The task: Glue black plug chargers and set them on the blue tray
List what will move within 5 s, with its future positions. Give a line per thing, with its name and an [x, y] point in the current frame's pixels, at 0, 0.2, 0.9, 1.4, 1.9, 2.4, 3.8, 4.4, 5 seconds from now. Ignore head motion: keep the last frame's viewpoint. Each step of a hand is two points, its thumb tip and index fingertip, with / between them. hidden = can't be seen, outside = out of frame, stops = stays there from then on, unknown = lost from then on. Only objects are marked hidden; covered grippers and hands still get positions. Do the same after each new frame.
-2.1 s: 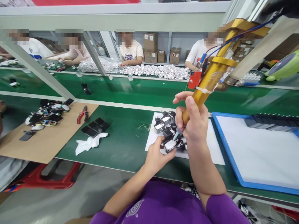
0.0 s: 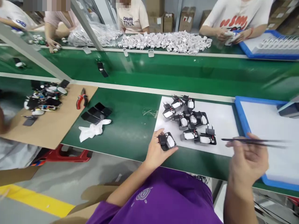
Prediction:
black tweezers: [255, 142] [194, 151] [188, 155] [183, 157] [199, 169] [186, 152] hidden [197, 160] [200, 168]
black plug charger: [167, 141] [166, 142] [167, 144] [166, 143] [167, 144] [175, 148] [171, 146] [171, 149] [180, 151]
left hand: [174, 148]/[164, 129] [172, 149]/[166, 131] [173, 149]/[166, 135] [172, 149]/[167, 136] [174, 150]/[168, 136] [173, 154]/[174, 138] [171, 151]/[174, 135] [177, 160]/[173, 134] [184, 158]/[182, 136]
right hand: [231, 142]/[242, 137] [187, 152]/[185, 148] [179, 149]/[174, 146] [176, 152]/[171, 148] [185, 156]/[181, 151] [175, 148]/[174, 142] [174, 148]/[171, 139] [185, 152]/[183, 144] [184, 163]/[187, 150]

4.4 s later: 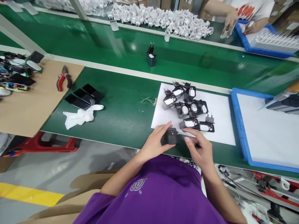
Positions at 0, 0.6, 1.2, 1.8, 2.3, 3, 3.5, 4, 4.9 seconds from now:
black tweezers: [197, 146] [199, 152] outside [295, 129] [288, 132] [221, 128] [219, 137] [239, 137] [230, 142]
black plug charger: [170, 136] [181, 137] [286, 114] [272, 99] [269, 100] stops
black plug charger: [151, 57] [151, 57] [151, 57] [151, 57] [172, 54] [128, 97] stops
black plug charger: [206, 126] [206, 126] [206, 126] [206, 126] [206, 126] [206, 126] [206, 128] [204, 127] [209, 132]
left hand: [176, 146]/[173, 122] [184, 144]/[184, 122] [176, 102]/[178, 88] [176, 67]/[167, 58] [172, 67]/[167, 56] [139, 101]/[132, 83] [198, 133]/[199, 124] [204, 133]/[212, 121] [211, 138]/[211, 124]
right hand: [185, 139]/[183, 131] [184, 148]/[187, 137] [281, 117]/[293, 113] [268, 99]/[280, 97] [269, 126]/[267, 126] [208, 126]/[210, 120] [208, 136]/[209, 119] [239, 131]/[223, 133] [224, 133]/[214, 136]

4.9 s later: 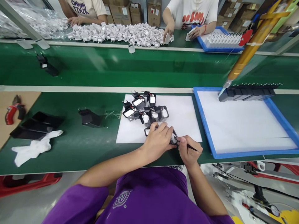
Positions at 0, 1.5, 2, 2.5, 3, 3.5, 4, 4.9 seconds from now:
black tweezers: [188, 146] [173, 112] [178, 112] stops
black plug charger: [164, 113] [163, 113] [163, 108] [140, 127] [123, 141] [119, 148] [120, 153] [122, 152]
left hand: [175, 144]/[173, 130] [163, 118]/[163, 105] [164, 116]/[165, 98] [138, 130]/[143, 108] [132, 147]/[92, 122] [130, 149]/[118, 134] [128, 156]/[119, 137] [132, 164]/[121, 140]
right hand: [181, 139]/[176, 143] [165, 109]/[165, 116] [187, 113]/[178, 107] [139, 133]/[135, 116] [128, 147]/[124, 135] [126, 149]/[116, 144] [129, 153]/[119, 149] [128, 150]/[124, 141]

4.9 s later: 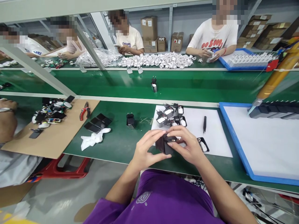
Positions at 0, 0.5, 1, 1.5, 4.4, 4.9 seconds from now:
black plug charger: [203, 145] [203, 145] [203, 145] [203, 145] [203, 145] [197, 142]
black plug charger: [166, 143] [167, 139] [168, 134] [216, 141] [253, 108] [253, 108]
black plug charger: [154, 85] [154, 85] [154, 85] [154, 85] [173, 108] [159, 132]
left hand: [171, 156]/[167, 133] [167, 145]/[166, 127] [160, 133]/[166, 121] [209, 154]/[213, 125] [178, 124]/[169, 105] [164, 140]/[157, 129]
right hand: [170, 144]/[167, 136] [168, 140]/[166, 132] [176, 136]/[173, 125] [217, 148]/[235, 127] [263, 111]/[281, 107] [193, 148]/[196, 137]

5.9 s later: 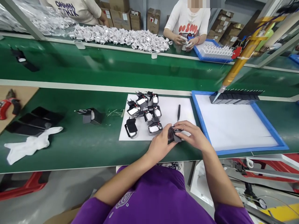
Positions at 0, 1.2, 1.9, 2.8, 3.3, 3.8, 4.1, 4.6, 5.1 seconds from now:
black tweezers: [179, 113] [179, 113] [179, 113] [179, 113] [179, 113] [179, 113] [179, 113] [186, 126] [174, 143]
black plug charger: [174, 134] [174, 132] [175, 132] [213, 94] [207, 98] stops
black plug charger: [155, 128] [155, 128] [155, 128] [155, 128] [154, 128] [157, 132] [156, 135] [159, 140] [159, 141]
left hand: [176, 141]/[172, 125] [176, 142]/[171, 126] [173, 141]/[171, 126] [172, 141]/[173, 127] [154, 139]/[158, 135] [153, 137]/[154, 133] [158, 142]/[153, 137] [162, 147]/[150, 126] [163, 148]/[158, 133]
right hand: [178, 134]/[173, 129] [175, 131]/[171, 128] [175, 140]/[176, 135] [208, 99]/[212, 96] [242, 81]/[228, 83] [230, 92]/[232, 87] [182, 114]/[172, 111] [180, 128]/[182, 125] [169, 142]/[168, 139]

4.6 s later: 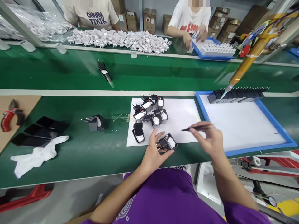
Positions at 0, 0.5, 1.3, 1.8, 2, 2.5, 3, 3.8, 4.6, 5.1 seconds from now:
black tweezers: [196, 128] [185, 147] [183, 149] [184, 153] [185, 150] [187, 145] [185, 142] [183, 140] [198, 127] [194, 136]
black plug charger: [138, 133] [138, 133] [138, 133] [138, 133] [138, 133] [138, 133] [138, 133] [138, 133] [138, 133] [123, 136]
black plug charger: [167, 143] [168, 144] [167, 145] [168, 145] [167, 145] [174, 143] [174, 142] [173, 141] [189, 121] [187, 122]
left hand: [171, 151]/[158, 129] [172, 151]/[166, 136] [172, 151]/[166, 137] [172, 151]/[166, 137] [171, 151]/[163, 136] [171, 151]/[167, 135] [171, 151]/[168, 136] [172, 151]/[168, 136] [147, 145]/[132, 130] [131, 141]/[114, 126]
right hand: [190, 130]/[191, 127] [180, 145]/[179, 143] [178, 150]/[177, 148] [181, 150]/[174, 144] [167, 150]/[164, 143] [177, 144]/[172, 138] [175, 143]/[170, 138] [176, 140]/[173, 133] [188, 124]/[194, 119] [185, 131]/[185, 128]

